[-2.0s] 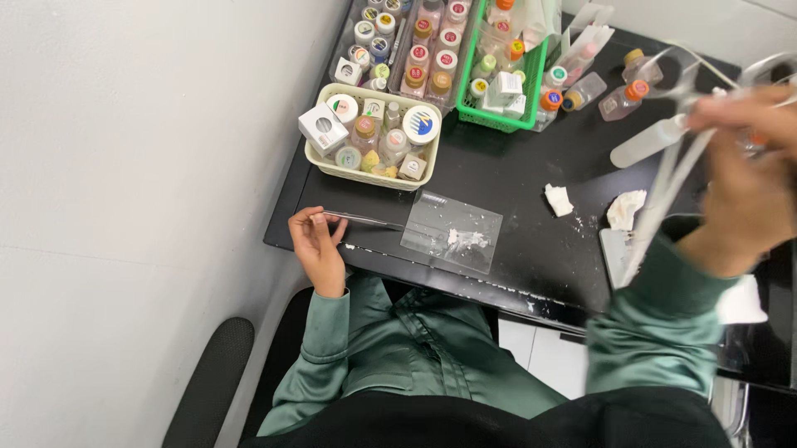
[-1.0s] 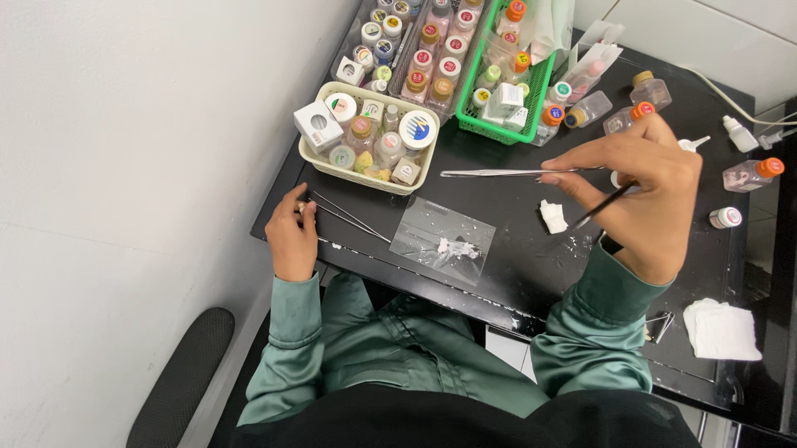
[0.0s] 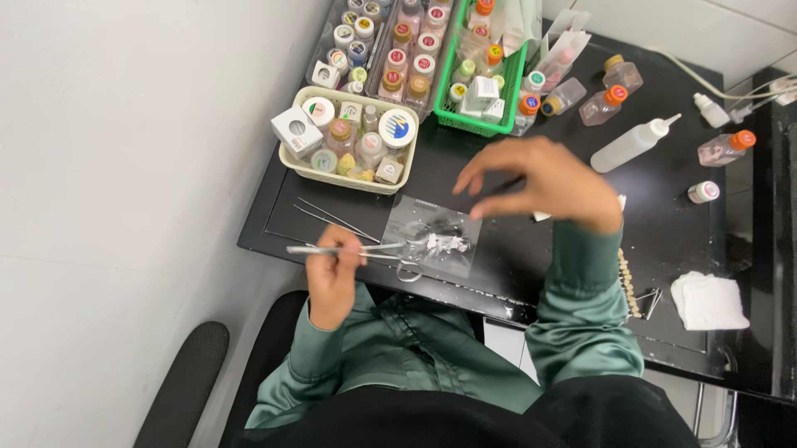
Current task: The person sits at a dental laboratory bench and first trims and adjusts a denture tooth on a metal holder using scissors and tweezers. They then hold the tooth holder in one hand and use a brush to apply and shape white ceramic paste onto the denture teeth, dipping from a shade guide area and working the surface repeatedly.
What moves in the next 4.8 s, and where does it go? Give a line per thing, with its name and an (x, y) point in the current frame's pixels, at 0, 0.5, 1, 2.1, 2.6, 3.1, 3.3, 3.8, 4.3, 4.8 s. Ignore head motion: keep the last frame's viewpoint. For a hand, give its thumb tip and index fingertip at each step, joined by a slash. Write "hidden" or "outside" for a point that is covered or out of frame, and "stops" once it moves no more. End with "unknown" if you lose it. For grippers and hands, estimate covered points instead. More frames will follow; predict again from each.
metal ring-handled locking forceps: (355, 253) (385, 238) (477, 185) (529, 148) (496, 178) (506, 182) (507, 187) (515, 203) stops
thin black brush: (504, 187) (456, 171) hidden (454, 218) stops
small ivory denture teeth piece: (397, 264) (417, 227) (444, 178) hidden (445, 151) hidden hidden hidden (457, 167) (461, 166)
left hand: (355, 246)/(357, 253) (393, 229)/(385, 244) (480, 219)/(469, 198) (437, 106)/(491, 83) (442, 161)/(459, 145) (438, 170)/(444, 151) (439, 159)/(436, 153) (446, 176)/(450, 163) (452, 175)/(451, 142) (455, 169)/(460, 147)
right hand: (476, 218)/(464, 188) (472, 181)/(469, 182) (476, 172)/(464, 151) (509, 199)/(552, 164) (501, 218)/(536, 172) (509, 219)/(552, 180) (512, 219)/(555, 186) (519, 223)/(565, 194) stops

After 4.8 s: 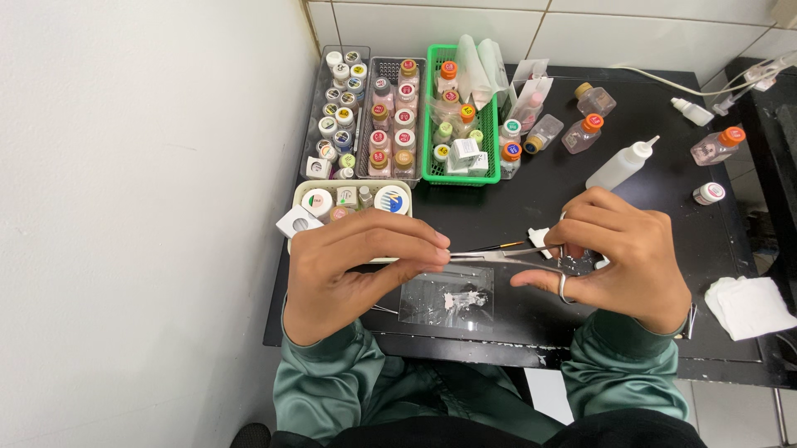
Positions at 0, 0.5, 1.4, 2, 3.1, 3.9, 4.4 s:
metal ring-handled locking forceps: (506, 258) (506, 255) (495, 291) outside outside outside outside
small ivory denture teeth piece: (442, 261) (443, 263) (415, 306) hidden hidden hidden hidden
left hand: (437, 265)/(435, 248) (439, 268)/(430, 254) (413, 306)/(402, 293) outside outside outside outside
right hand: (518, 278)/(557, 246) (519, 274)/(558, 244) (514, 306)/(556, 285) outside outside outside outside

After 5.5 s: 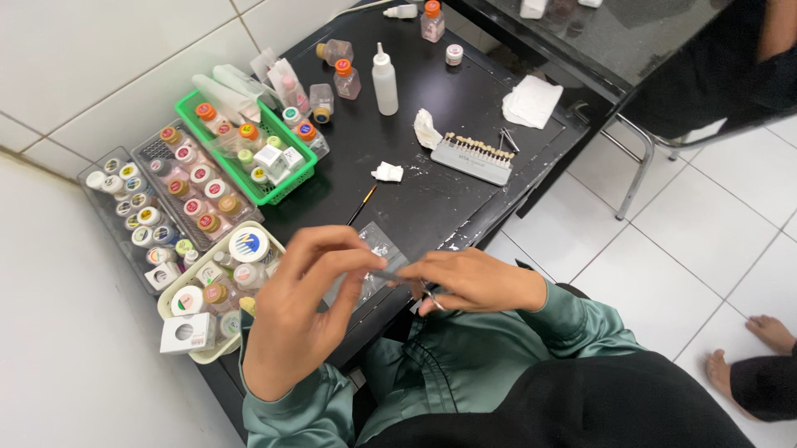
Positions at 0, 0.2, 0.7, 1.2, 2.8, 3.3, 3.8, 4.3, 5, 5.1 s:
metal ring-handled locking forceps: (401, 276) (417, 236) (417, 210) (420, 199) hidden (330, 63) (347, 75) (363, 173) (381, 216) (374, 198)
left hand: (361, 269)/(371, 258) (333, 252)/(337, 246) (331, 236)/(348, 225) (432, 217)/(410, 190) unknown
right hand: (423, 317)/(396, 280) (423, 282)/(424, 257) (429, 255)/(425, 222) (428, 254)/(417, 218) outside outside outside outside (431, 232)/(408, 212) (417, 216)/(394, 190)

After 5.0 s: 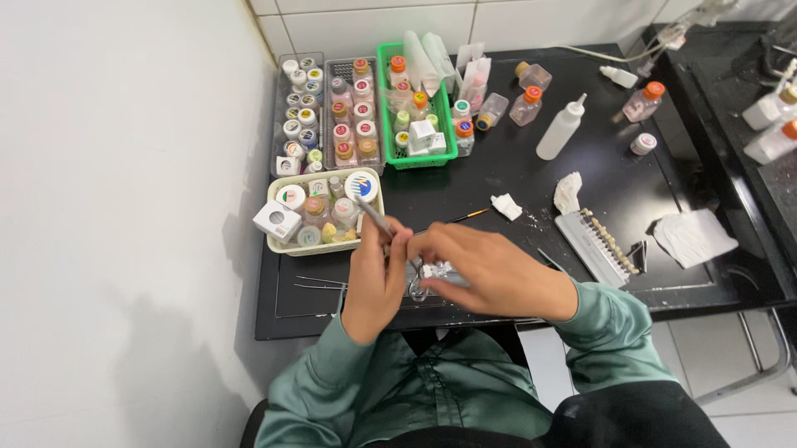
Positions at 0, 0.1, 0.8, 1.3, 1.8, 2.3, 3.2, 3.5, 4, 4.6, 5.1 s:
metal ring-handled locking forceps: (394, 239) (398, 217) (463, 161) (470, 174) (431, 157) (429, 182) (448, 203) (452, 205) (453, 210) (449, 211) (447, 212)
small ivory denture teeth piece: hidden hidden (390, 154) (371, 157) (359, 160) hidden hidden (397, 187) (400, 194) (395, 199) (392, 201)
left hand: (406, 235)/(400, 228) (412, 213)/(402, 206) (394, 158)/(404, 134) (386, 163)/(379, 149) (371, 162)/(376, 158) (409, 170)/(428, 146) (398, 189)/(387, 169) (404, 196)/(385, 179) (408, 204)/(390, 189) (406, 211)/(376, 199) (403, 215)/(373, 199)
right hand: (428, 290)/(417, 254) (427, 263)/(420, 223) (469, 207)/(464, 162) (474, 208)/(470, 166) (436, 196)/(456, 164) (427, 210)/(445, 172) (470, 239)/(486, 199) (472, 234)/(491, 195) stops

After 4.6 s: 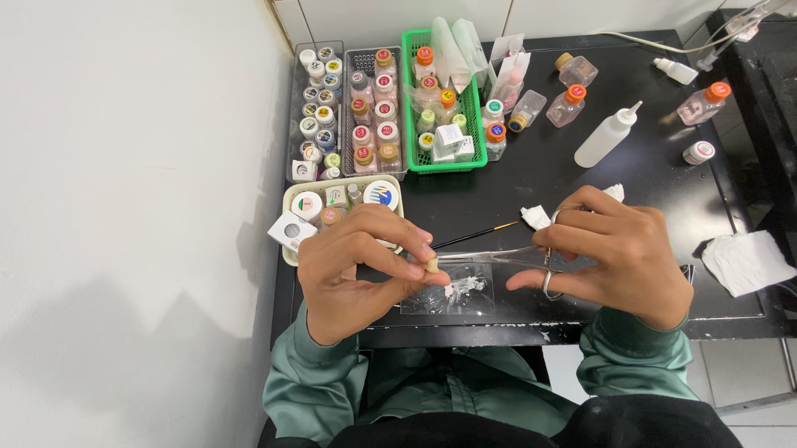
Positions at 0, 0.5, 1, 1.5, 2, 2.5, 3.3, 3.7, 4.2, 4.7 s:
metal ring-handled locking forceps: (491, 258) (487, 257) (489, 258) (489, 249) (484, 244) (483, 247) (480, 245) (481, 241) (478, 245) (478, 251)
small ivory denture teeth piece: (432, 265) (428, 268) (431, 270) (430, 257) (421, 247) (421, 251) (416, 252) (418, 251) (413, 247) (410, 253)
left hand: (444, 277)/(409, 269) (440, 282)/(405, 268) (440, 282)/(407, 269) (439, 267)/(424, 240) (429, 256)/(418, 232) (425, 254)/(416, 232) (421, 252)/(407, 238) (424, 254)/(409, 238) (417, 248)/(405, 232) (417, 258)/(405, 238)
right hand: (516, 284)/(542, 243) (517, 283)/(543, 242) (517, 281)/(541, 244) (516, 274)/(537, 242) (514, 266)/(535, 237) (515, 264)/(538, 240) (507, 261)/(529, 231) (507, 253)/(525, 225) (511, 255)/(527, 235) (509, 261)/(529, 238)

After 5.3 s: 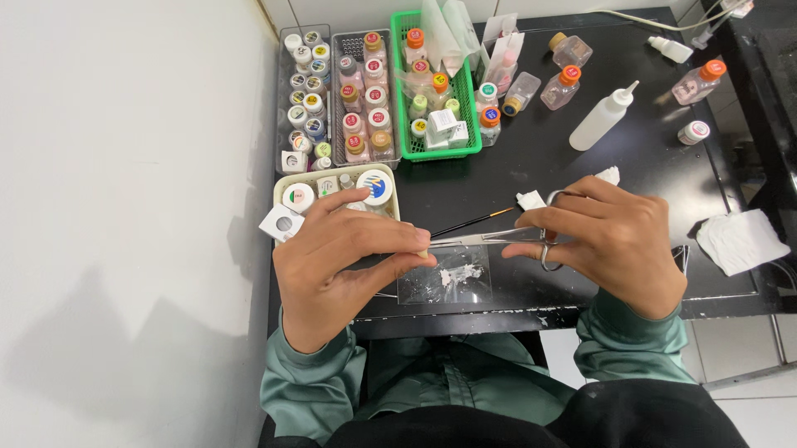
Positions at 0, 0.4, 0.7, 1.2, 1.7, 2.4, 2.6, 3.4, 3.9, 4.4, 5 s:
metal ring-handled locking forceps: (486, 238) (483, 243) (470, 244) (473, 238) (493, 307) (526, 386) (538, 428) outside outside outside (460, 424)
long metal tweezers: (384, 295) (384, 295) (384, 295) (384, 295) (384, 295) (384, 295) (384, 295) (384, 295) (384, 295) (384, 295) (364, 383)
small ivory denture teeth piece: (422, 253) (421, 264) (404, 258) (408, 257) (464, 291) hidden hidden outside outside (437, 447) (451, 387)
left hand: (430, 257)/(413, 237) (429, 267)/(411, 248) (412, 258)/(397, 241) (416, 265)/(398, 244) (476, 310)/(458, 288) (540, 378)/(530, 372) (561, 436)/(550, 436) outside outside outside (454, 423)/(468, 427)
right hand: (510, 249)/(530, 220) (507, 255)/(526, 227) (498, 256)/(521, 238) (502, 237)/(519, 221) (473, 340)/(481, 292) (508, 425)/(518, 397) outside/(529, 438) outside outside (384, 366)/(371, 355) (376, 336)/(376, 329)

